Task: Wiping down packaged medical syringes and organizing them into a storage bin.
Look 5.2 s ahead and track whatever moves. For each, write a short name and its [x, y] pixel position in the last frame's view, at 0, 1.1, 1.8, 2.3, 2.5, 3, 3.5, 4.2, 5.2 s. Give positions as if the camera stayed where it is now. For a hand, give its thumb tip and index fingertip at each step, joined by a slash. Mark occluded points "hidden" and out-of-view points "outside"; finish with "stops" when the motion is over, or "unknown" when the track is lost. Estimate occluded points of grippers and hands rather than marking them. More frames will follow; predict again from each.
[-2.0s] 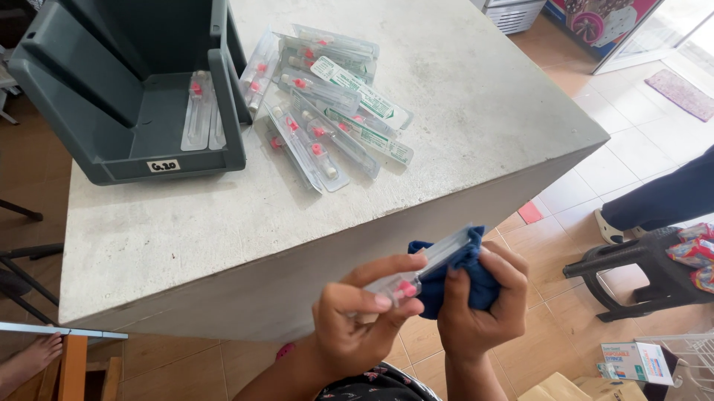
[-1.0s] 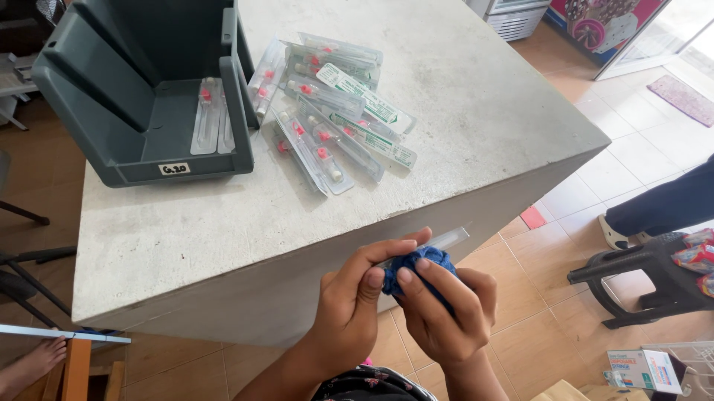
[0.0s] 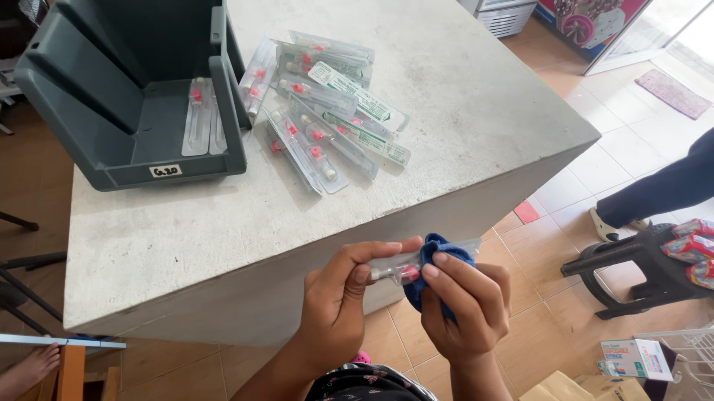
blue cloth: [435, 271] [443, 275] [463, 268] [472, 285] [518, 289] [439, 269] [466, 240] [423, 281] [415, 268]
clear syringe packet with pink cap: [413, 265] [396, 276] [425, 264] [445, 245] [429, 238] [400, 286] [415, 277] [450, 244] [424, 252]
left hand: [369, 260]/[396, 249] [363, 264]/[386, 270] [382, 281]/[405, 241] [399, 277]/[430, 258] [396, 273]/[419, 259] [387, 282]/[392, 240] [386, 273]/[394, 266] [408, 285]/[398, 268] [387, 282]/[367, 254]
right hand: [429, 266]/[431, 264] [424, 272]/[435, 264] [465, 247]/[487, 237] [528, 261]/[534, 239] [561, 290]/[585, 262] [437, 275]/[459, 267] [470, 241]/[489, 230] [400, 294]/[419, 298] [402, 278]/[414, 262]

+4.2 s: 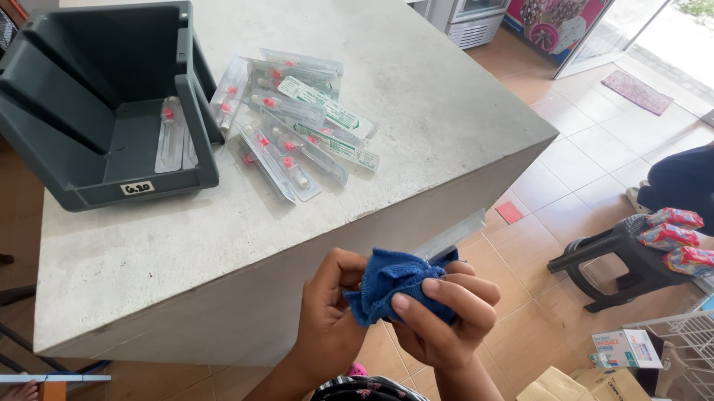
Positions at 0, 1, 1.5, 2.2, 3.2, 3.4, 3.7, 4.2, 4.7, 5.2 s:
blue cloth: [399, 285] [392, 273] [412, 252] [284, 246] [130, 146] [176, 126] [198, 147] [237, 157] [233, 162] [310, 216]
clear syringe packet with pink cap: [430, 247] [405, 257] [376, 273] [168, 294] [207, 144] [195, 140] [174, 133] [150, 141] stops
clear syringe packet with pink cap: [271, 163] [271, 163] [271, 163] [271, 163] [271, 163] [271, 163] [271, 163] [271, 163] [271, 163] [255, 164]
left hand: [386, 290]/[376, 274] [366, 289]/[345, 263] [338, 290]/[340, 281] [31, 264]/[2, 262] [80, 64]/[65, 50] [78, 70]/[70, 58] [12, 59]/outside [9, 73]/outside [128, 291]/[124, 243] [282, 228]/[271, 197]
right hand: [379, 299]/[396, 302] [381, 284]/[390, 267] [410, 249]/[415, 235] [287, 254]/[261, 248] [123, 171]/[101, 162] [128, 170]/[118, 160] [133, 171]/[125, 160] [144, 168]/[166, 162] [223, 126]/[221, 103] [312, 226]/[316, 204]

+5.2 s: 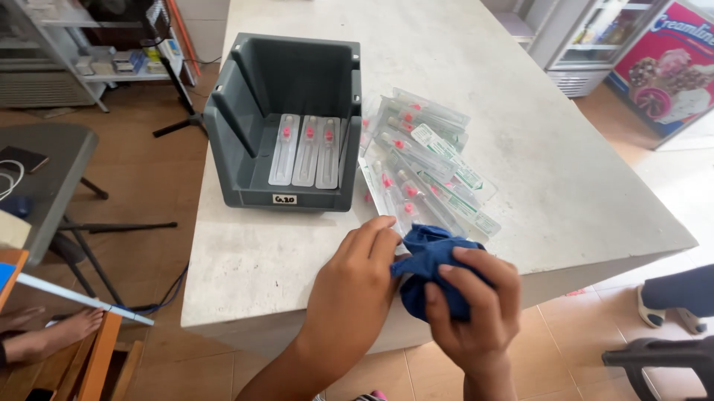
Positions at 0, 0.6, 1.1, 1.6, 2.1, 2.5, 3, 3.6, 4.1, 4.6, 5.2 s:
blue cloth: [435, 271] [438, 272] [451, 267] [409, 297] [423, 299] [485, 275] [394, 248] [385, 250] [386, 237] [392, 235] [397, 239]
clear syringe packet with pink cap: [383, 198] [387, 213] [380, 207] [465, 245] [465, 258] [397, 223] [404, 207] [416, 234] [406, 236] [396, 233] [384, 249]
left hand: [397, 269]/[397, 239] [400, 274]/[383, 237] [375, 265]/[366, 253] [372, 295]/[380, 268] [377, 303]/[395, 287] [356, 265]/[373, 238] [354, 262]/[329, 238] [351, 267]/[351, 231] [346, 264]/[337, 219] [344, 263]/[344, 214] [348, 273]/[342, 254]
right hand: [432, 279]/[449, 264] [437, 281]/[462, 264] [453, 269]/[484, 254] [370, 330]/[376, 322] [387, 321]/[405, 332] [447, 293]/[532, 274] [401, 259]/[413, 238] [369, 262]/[359, 243] [380, 252]/[361, 240] [389, 248]/[371, 236] [381, 251]/[373, 251]

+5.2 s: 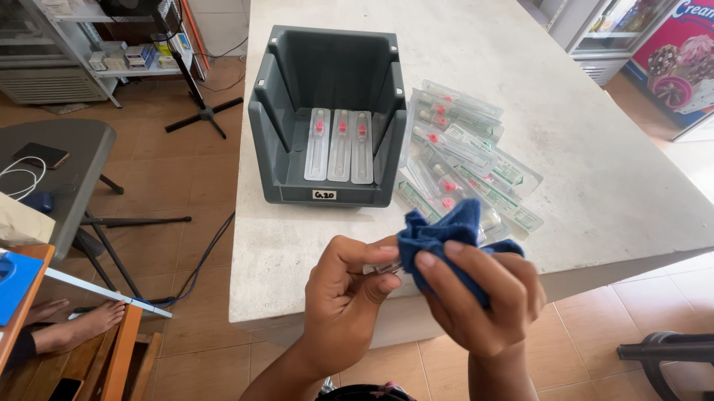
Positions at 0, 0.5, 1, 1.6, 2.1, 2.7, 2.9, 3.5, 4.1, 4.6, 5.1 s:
blue cloth: [448, 245] [491, 234] [528, 267] [446, 254] [458, 243] [477, 245] [482, 242] [346, 184] [338, 188] [298, 191] [385, 281]
clear syringe packet with pink cap: [430, 254] [410, 252] [427, 249] [421, 250] [409, 259] [412, 272] [403, 258] [283, 120] [289, 125] [279, 86] [279, 86]
left hand: [396, 278]/[390, 259] [374, 269]/[373, 251] [366, 262]/[364, 246] [380, 272]/[374, 255] [386, 274]/[379, 258] [402, 309]/[382, 275] [388, 311]/[363, 289] [283, 136]/[270, 138] [292, 149]/[277, 146] [261, 174]/[257, 148] [266, 146]/[264, 123]
right hand: [430, 256]/[426, 257] [464, 252]/[467, 247] [548, 294]/[574, 265] [432, 280]/[428, 274] [451, 253]/[446, 250] [457, 255]/[451, 246] [475, 256]/[466, 250] [360, 181]/[354, 141] [341, 193]/[346, 150] [313, 212]/[305, 173] [404, 241]/[437, 221]

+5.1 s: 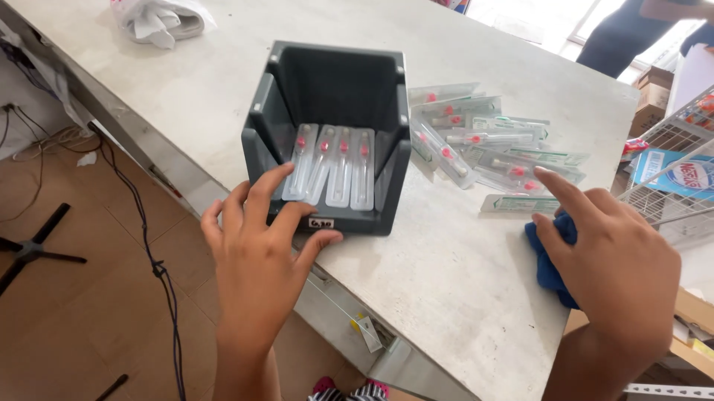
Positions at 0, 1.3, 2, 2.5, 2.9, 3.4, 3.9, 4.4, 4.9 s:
blue cloth: [552, 258] [489, 270] [509, 277] [523, 266] [522, 265] [554, 250] [511, 244] [503, 238] [506, 245]
clear syringe packet with pink cap: [524, 204] hidden [445, 300] [479, 282] [483, 278] [491, 264] [459, 221] [469, 214] [477, 224]
left hand: [338, 234]/[309, 213] [486, 320]/[467, 295] [470, 305]/[461, 265] [470, 303]/[458, 272] [473, 299]/[464, 271] [480, 287]/[467, 274] [454, 262]/[444, 252] [444, 270]/[451, 235] [446, 270]/[454, 232]
right hand: [536, 218]/[549, 184] [486, 293]/[479, 250] [476, 295]/[474, 268] [520, 282]/[510, 257] [516, 281]/[500, 257] [548, 259]/[550, 235] [484, 262]/[476, 241] [477, 281]/[466, 262] [480, 278]/[470, 259]

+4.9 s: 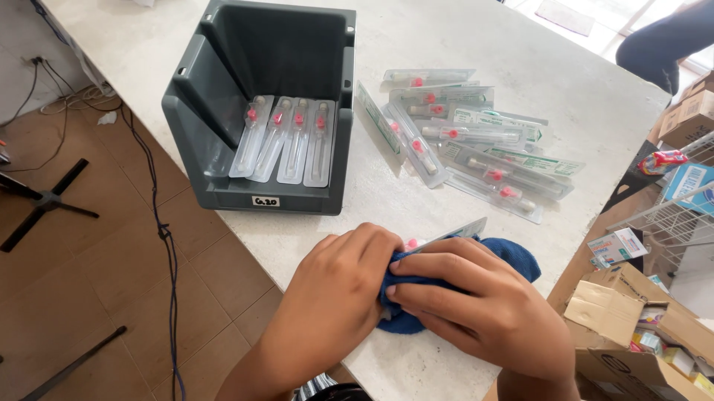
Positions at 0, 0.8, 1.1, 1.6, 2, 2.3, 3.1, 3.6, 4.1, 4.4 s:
blue cloth: [446, 278] [471, 269] [441, 257] [476, 295] [525, 299] [433, 259] [415, 199] [418, 209] [514, 209] [500, 232]
clear syringe packet with pink cap: [433, 243] [417, 268] [406, 283] [416, 288] [401, 207] [375, 237] [315, 127] [312, 120] [313, 137] [313, 137]
left hand: [381, 292]/[395, 252] [385, 279]/[379, 253] [386, 286]/[378, 267] [378, 288]/[375, 281] [324, 230]/[315, 229] [313, 243]/[295, 229] [301, 158]/[305, 149] [300, 167]/[308, 158] [429, 227]/[442, 188] [413, 245]/[424, 210]
right hand: [411, 311]/[399, 288] [462, 270]/[453, 243] [444, 279]/[444, 243] [468, 308]/[467, 277] [519, 258]/[553, 220] [417, 268]/[426, 253] [370, 190]/[360, 141] [380, 202]/[377, 155] [496, 177]/[506, 143] [459, 207]/[436, 175]

